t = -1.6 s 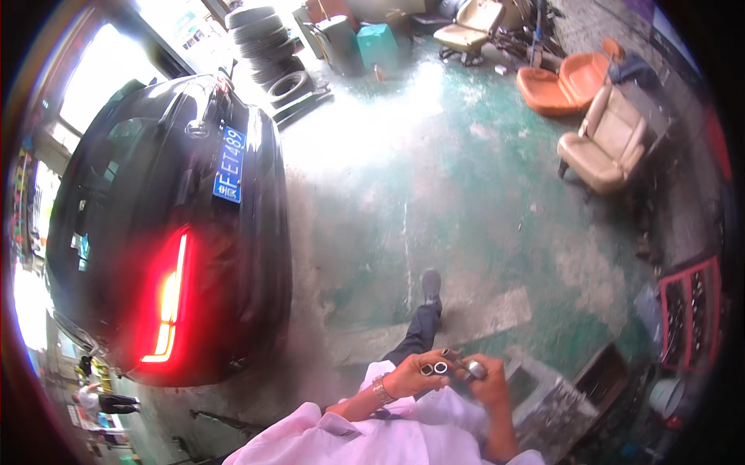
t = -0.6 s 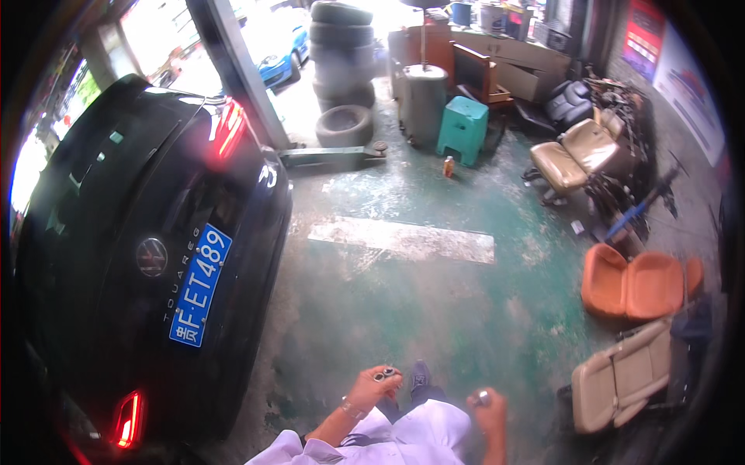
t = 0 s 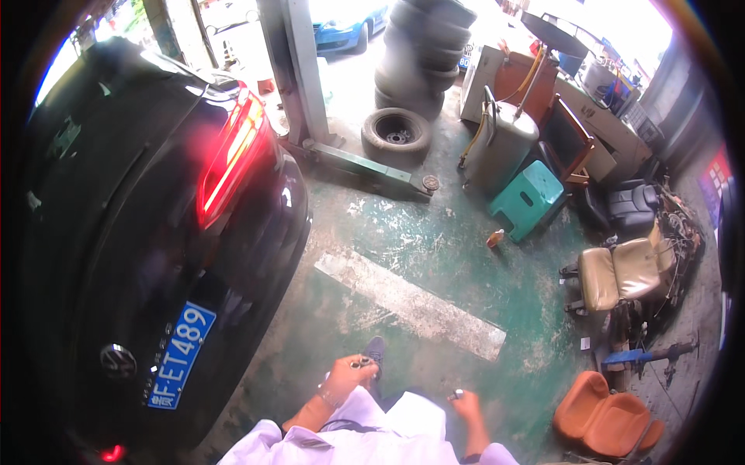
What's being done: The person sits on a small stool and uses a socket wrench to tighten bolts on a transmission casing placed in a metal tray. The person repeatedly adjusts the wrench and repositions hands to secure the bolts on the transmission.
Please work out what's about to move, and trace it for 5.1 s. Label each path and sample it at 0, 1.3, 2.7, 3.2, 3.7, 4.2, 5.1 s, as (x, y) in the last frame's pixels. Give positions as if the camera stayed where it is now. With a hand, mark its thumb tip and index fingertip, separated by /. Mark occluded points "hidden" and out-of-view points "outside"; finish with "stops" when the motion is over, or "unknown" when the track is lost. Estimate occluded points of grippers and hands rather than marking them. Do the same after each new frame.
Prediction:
chrome ratchet wrench: (458, 395) (435, 169) (354, 50) (373, 52) (378, 46) (330, 30) (234, 65)
steel socket: (365, 362) (349, 109) (330, 45) (323, 33) (318, 27) (276, 46) (234, 57)
steel socket: (355, 364) (345, 111) (325, 45) (318, 33) (317, 27) (276, 46) (235, 55)
left hand: (376, 367)/(375, 366) (354, 108)/(355, 111) (328, 44)/(328, 45) (320, 32)/(322, 33) (314, 27)/(316, 28) (271, 45)/(273, 47) (230, 58)/(232, 59)
right hand: (448, 399)/(457, 398) (430, 171)/(435, 173) (352, 50)/(354, 51) (369, 52)/(374, 54) (374, 47)/(376, 47) (323, 34)/(325, 33) (228, 67)/(229, 66)

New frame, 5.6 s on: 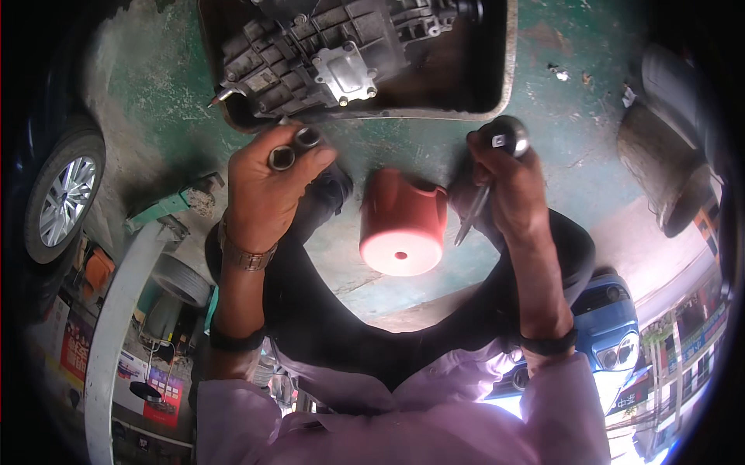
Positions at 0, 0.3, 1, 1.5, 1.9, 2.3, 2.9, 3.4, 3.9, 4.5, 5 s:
chrome ratchet wrench: (491, 174) (479, 127) (430, 219) (407, 178) (448, 108) (419, 69) (401, 74) (403, 71) (406, 69) (442, 104) (428, 97)
steel socket: (306, 139) (365, 100) (380, 189) (389, 146) hidden hidden hidden hidden hidden hidden hidden
steel socket: (282, 158) (335, 116) (368, 179) (207, 197) (193, 199) (193, 195) (202, 183) (210, 177) (277, 137) hidden hidden
left hand: (328, 149)/(322, 137) (377, 128)/(374, 112) (390, 202)/(371, 180) (220, 192)/(222, 175) (200, 197)/(206, 180) (194, 196)/(207, 177) (207, 186)/(220, 169) (216, 175)/(230, 163) (301, 137)/(298, 129) (380, 131)/(380, 123) (389, 136)/(394, 129)
right hand: (473, 139)/(483, 142) (454, 108)/(468, 84) (372, 210)/(385, 181) (413, 147)/(391, 130) (421, 77)/(424, 67) (391, 67)/(408, 51) (376, 69)/(395, 61) (375, 64)/(397, 56) (373, 70)/(397, 54) (420, 90)/(426, 84) (411, 93)/(423, 97)

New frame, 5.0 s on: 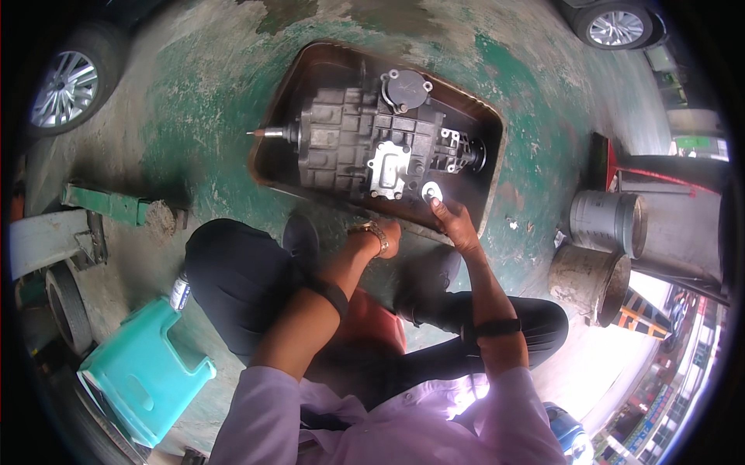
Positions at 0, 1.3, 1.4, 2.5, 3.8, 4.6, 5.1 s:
chrome ratchet wrench: (442, 209) (415, 199) (414, 198) (421, 199) (416, 201) (408, 182) (407, 181)
left hand: (386, 244)/(388, 242) (390, 218)/(390, 217) (390, 217)/(390, 217) (390, 216)/(390, 214) (378, 209)/(380, 206) (379, 201)/(383, 171) (371, 209)/(373, 206)
right hand: (435, 200)/(434, 211) (426, 195)/(431, 199) (425, 196)/(430, 195) (422, 193)/(429, 189) (400, 198)/(416, 200) (401, 197)/(422, 188) (395, 195)/(417, 189)

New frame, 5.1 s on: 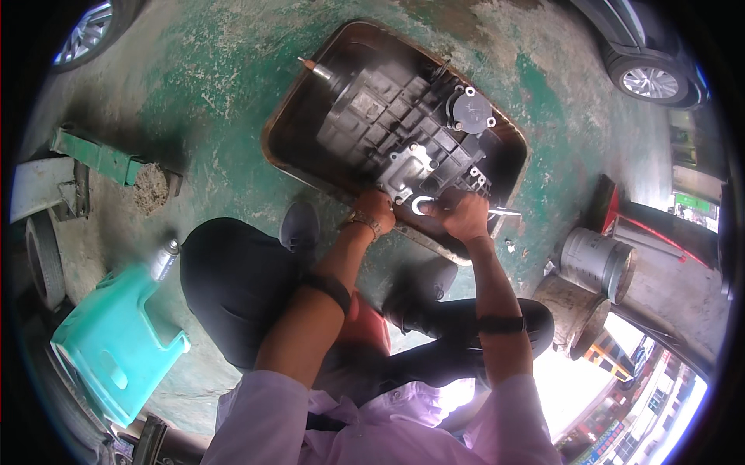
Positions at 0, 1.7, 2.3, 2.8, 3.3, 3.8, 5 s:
chrome ratchet wrench: (460, 209) (484, 216) (500, 352) (500, 352) (464, 231) (460, 229) (516, 406)
left hand: (387, 209)/(388, 207) (356, 230)/(351, 227) (180, 301)/(198, 256) (258, 370)/(259, 358) (268, 363)/(267, 354) (270, 369)/(268, 364) (399, 335)/(406, 321)
right hand: (423, 206)/(443, 203) (413, 206)/(430, 200) (495, 184)/(506, 167) (522, 211)/(530, 199) (455, 239)/(460, 238) (452, 244)/(456, 246) (479, 334)/(468, 331)

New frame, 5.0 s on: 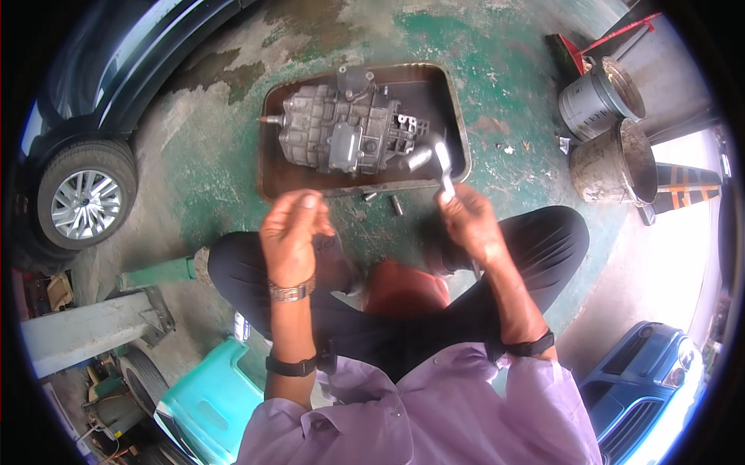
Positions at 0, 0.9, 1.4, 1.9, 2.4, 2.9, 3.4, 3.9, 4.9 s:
chrome ratchet wrench: (451, 195) (380, 145) (365, 158) (362, 183) (358, 192) (386, 174) (392, 133) (381, 153) (378, 155)
steel socket: (418, 158) (378, 143) hidden hidden hidden hidden (374, 149) hidden hidden
left hand: (310, 200)/(316, 193) (327, 155)/(329, 157) (342, 165)/(339, 167) (329, 155)/(316, 155) (326, 160)/(316, 162) (327, 158)/(317, 161) (335, 160)/(325, 164) (339, 170)/(336, 168) (349, 175)/(346, 174)
right hand: (443, 196)/(442, 205) (402, 162)/(406, 153) (385, 181)/(395, 182) (364, 199)/(370, 198) (352, 200)/(358, 200) (380, 191)/(384, 185) (401, 159)/(405, 154) (392, 169)/(394, 177) (391, 170)/(395, 169)

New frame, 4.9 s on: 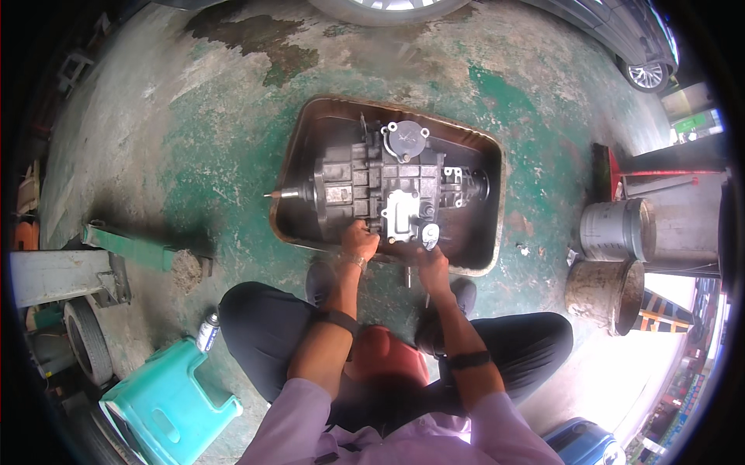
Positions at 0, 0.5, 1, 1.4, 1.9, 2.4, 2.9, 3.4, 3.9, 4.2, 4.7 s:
chrome ratchet wrench: (430, 258) (438, 255) (450, 247) (444, 248) (448, 268) (486, 297) (479, 297) (502, 286) (455, 276) (436, 262) (427, 259)
steel socket: hidden hidden hidden hidden hidden hidden hidden (473, 245) (447, 235) hidden hidden
left hand: (372, 234)/(369, 231) (377, 231)/(371, 225) (376, 229)/(368, 224) (374, 228)/(366, 224) (426, 210)/(428, 216) (497, 251)/(476, 268) (474, 250)/(465, 261) (464, 235)/(469, 241) (430, 199)/(425, 213) (416, 187)/(413, 193) (420, 195)/(420, 198)
right hand: (419, 248)/(421, 246) (425, 252)/(433, 249) (441, 245)/(445, 237) (427, 236)/(430, 231) (441, 248)/(436, 249) (467, 308)/(478, 270) (474, 302)/(477, 264) (513, 268)/(485, 272) (457, 260)/(446, 259) (438, 242)/(431, 247) (428, 246)/(423, 248)

